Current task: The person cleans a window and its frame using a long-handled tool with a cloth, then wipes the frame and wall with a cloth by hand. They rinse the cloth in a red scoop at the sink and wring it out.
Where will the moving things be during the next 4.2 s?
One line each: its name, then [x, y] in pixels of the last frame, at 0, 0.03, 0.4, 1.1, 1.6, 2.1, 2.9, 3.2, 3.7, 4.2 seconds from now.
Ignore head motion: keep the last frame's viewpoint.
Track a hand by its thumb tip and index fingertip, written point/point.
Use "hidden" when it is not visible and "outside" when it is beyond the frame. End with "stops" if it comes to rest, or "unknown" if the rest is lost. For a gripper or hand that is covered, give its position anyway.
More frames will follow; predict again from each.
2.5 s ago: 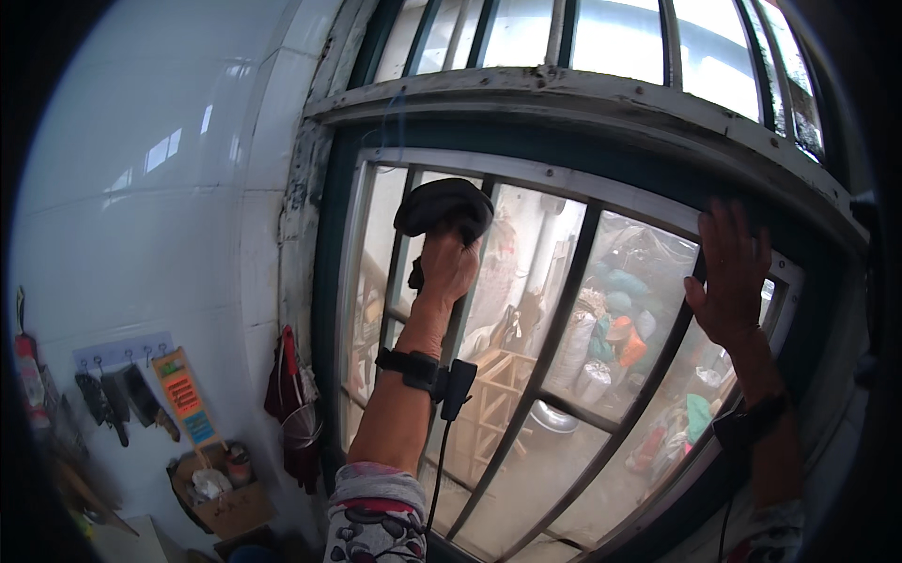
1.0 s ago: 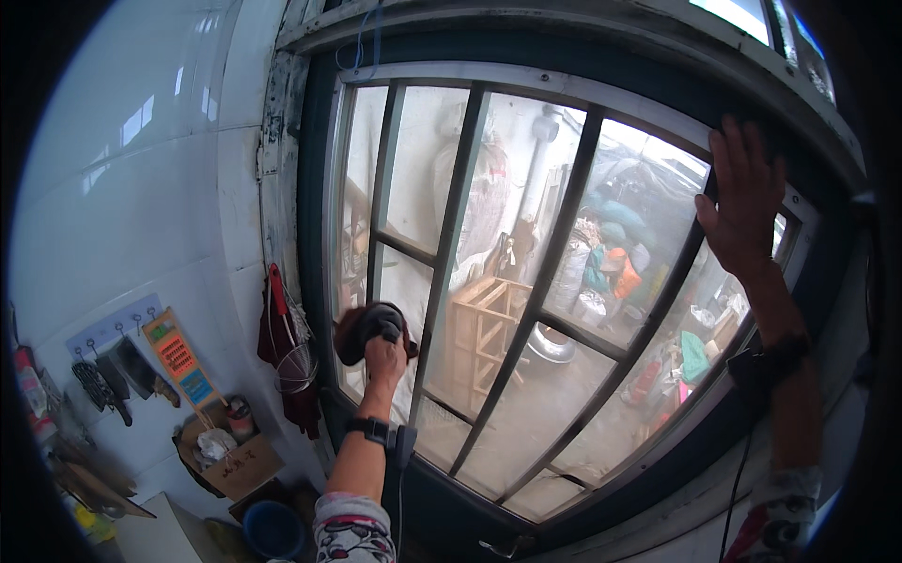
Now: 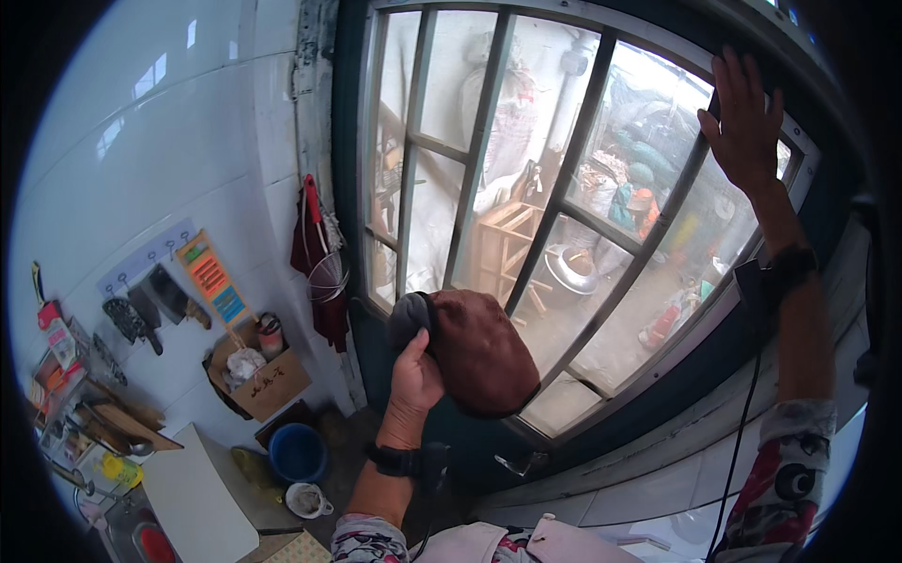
brown and dark gray cloth: [469, 349] [463, 351] [441, 375] [599, 83] [571, 165] [622, 85] [625, 341] [761, 204] [578, 443] [643, 201]
left hand: [427, 331]/[448, 313] [417, 334]/[442, 316] [415, 370]/[425, 343] [305, 467]/[306, 452] [319, 525]/[325, 520] [321, 545]/[330, 540] [334, 519]/[342, 520] [336, 523]/[344, 526] [329, 525]/[335, 523] [340, 555]/[343, 554]
right hand: [701, 104]/[715, 60] [701, 103]/[715, 59] [528, 255]/[546, 194] [623, 65]/[629, 29] [540, 193]/[539, 181] [629, 115]/[615, 96] [643, 309]/[634, 296] [773, 210]/[784, 180] [592, 411]/[587, 400] [639, 218]/[637, 198]

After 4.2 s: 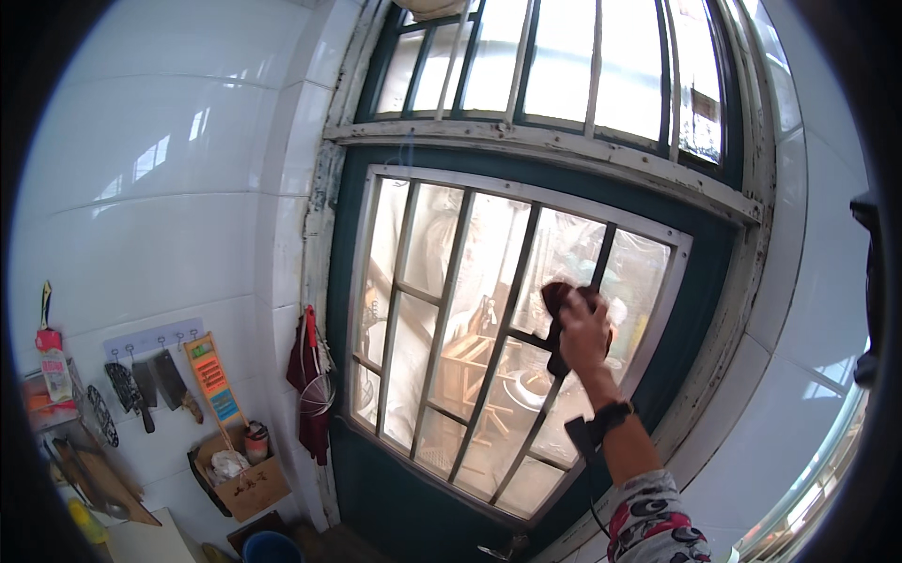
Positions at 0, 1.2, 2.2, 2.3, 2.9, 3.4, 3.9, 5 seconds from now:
brown and dark gray cloth: [567, 317] [651, 208] [652, 214] stops
left hand: outside [297, 402]/[300, 389] [411, 170]/[412, 175] [408, 171]/[408, 178] [413, 179]/[413, 171] [386, 164]/[393, 165] [421, 154]/[419, 161] [404, 186]/[381, 174]
right hand: [565, 329]/[562, 316] [665, 169]/[660, 143] stops

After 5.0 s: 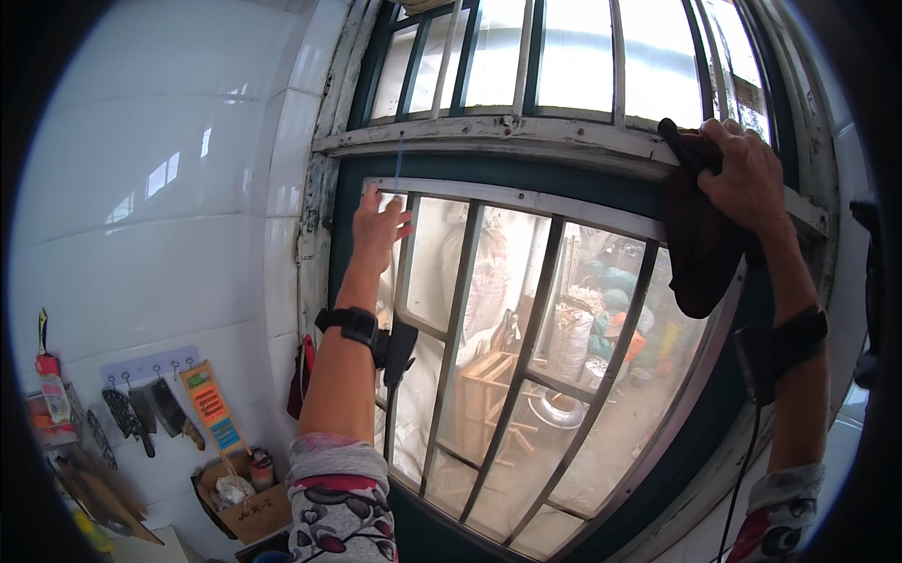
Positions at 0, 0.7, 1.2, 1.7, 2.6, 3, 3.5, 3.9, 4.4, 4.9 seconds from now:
brown and dark gray cloth: [700, 229] [699, 229] [699, 222] [573, 296] outside outside outside outside outside outside
left hand: [398, 201]/[373, 189] [398, 143]/[408, 161] [321, 549]/[314, 547] outside outside outside outside outside outside outside
right hand: [715, 169]/[711, 137] [710, 172]/[708, 139] [718, 154]/[710, 115] [569, 312]/[551, 283] outside outside outside outside outside outside

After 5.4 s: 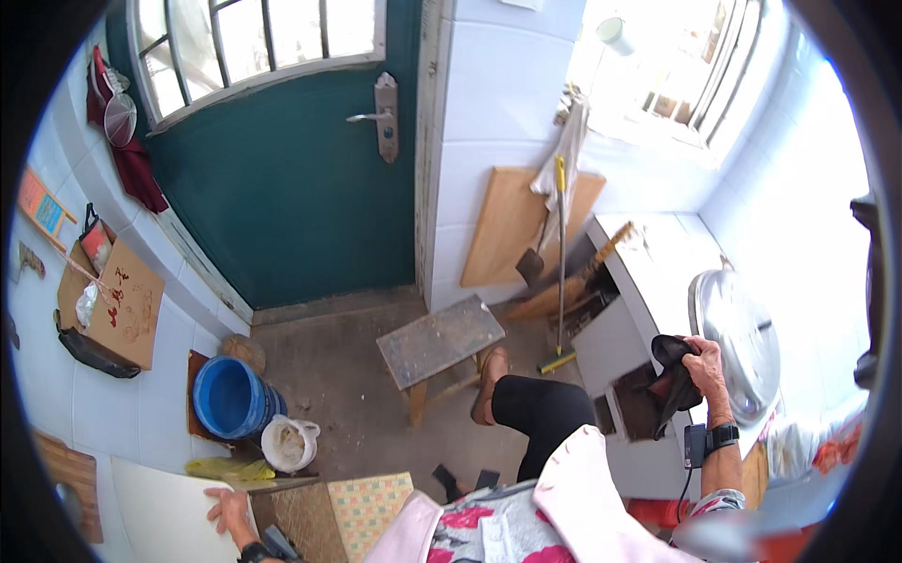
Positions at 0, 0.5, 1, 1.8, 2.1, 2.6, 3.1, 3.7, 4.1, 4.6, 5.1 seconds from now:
brown and dark gray cloth: [671, 377] [620, 408] [413, 462] [392, 558] outside hidden hidden outside outside outside outside
left hand: [208, 492]/[210, 508] [240, 483]/[215, 484] [391, 490]/[386, 438] outside/[361, 559] outside unknown
right hand: [687, 357]/[680, 344] [636, 393]/[629, 378] [447, 456]/[415, 439] [412, 523]/[400, 521] outside unknown

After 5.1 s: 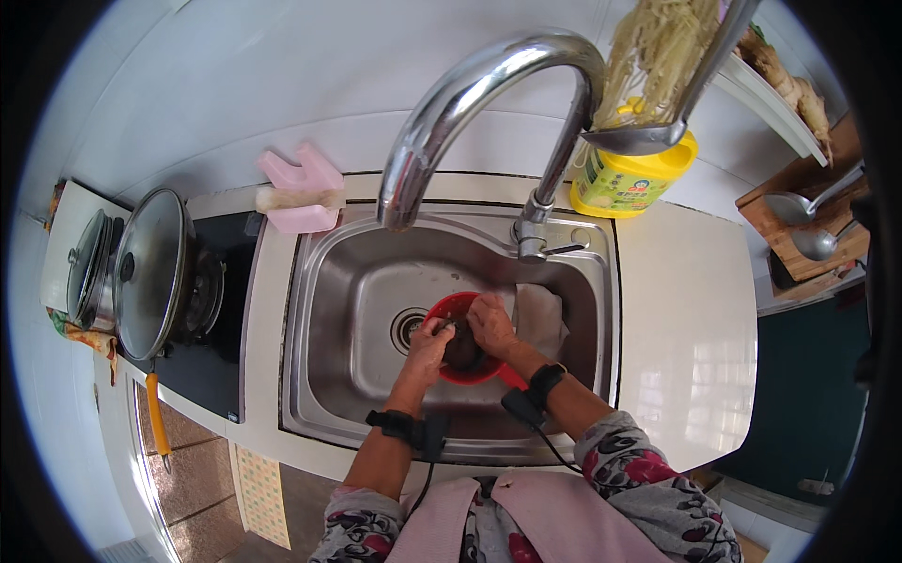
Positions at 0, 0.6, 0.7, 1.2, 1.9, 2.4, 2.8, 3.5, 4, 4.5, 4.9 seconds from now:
left hand: [450, 324]/[447, 317] [435, 319]/[454, 322] [441, 325]/[456, 325] [439, 326]/[444, 318] [432, 322]/[452, 326] [440, 333]/[442, 324] [437, 330]/[439, 328] [434, 323]/[452, 320] [440, 329]/[447, 325] [415, 330]/[421, 331] [433, 331]/[454, 334]
right hand: [467, 320]/[461, 311] [448, 368]/[450, 360] [443, 371]/[447, 364] [459, 342]/[442, 323] [454, 361]/[452, 352] [458, 316]/[461, 319] [481, 314]/[479, 305] [462, 365]/[452, 362] [448, 329]/[454, 316] [464, 353]/[451, 338] [467, 345]/[459, 329]

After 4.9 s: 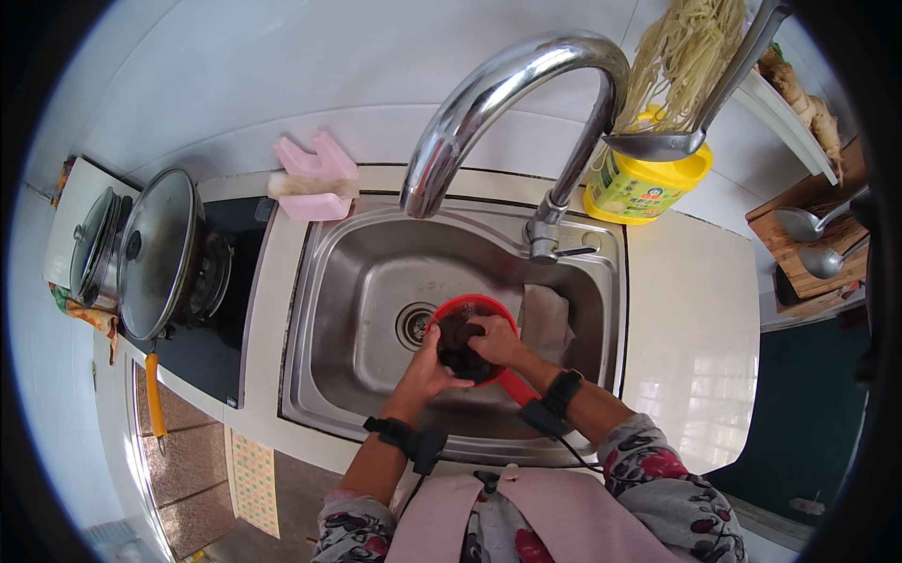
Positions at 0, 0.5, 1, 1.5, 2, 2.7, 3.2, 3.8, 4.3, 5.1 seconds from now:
brown and dark gray cloth: [461, 345] [463, 334] [465, 331] [472, 329] [440, 323] [454, 318] [445, 313] [458, 313] [365, 334] [349, 369]
left hand: [438, 325]/[459, 329] [451, 316]/[453, 313] [473, 311]/[471, 324] [463, 308]/[462, 296] [412, 286]/[450, 283] [429, 284]/[443, 301] [408, 279]/[416, 279] [447, 275]/[454, 281] [308, 307]/[325, 304] [290, 350]/[306, 343]
right hand: [471, 340]/[464, 324] [464, 313]/[465, 299] [471, 303]/[465, 312] [465, 299]/[456, 300] [446, 358]/[430, 308] [462, 288]/[454, 287] [469, 273]/[457, 273] [463, 283]/[452, 290] [507, 369]/[518, 364] [530, 368]/[534, 355]

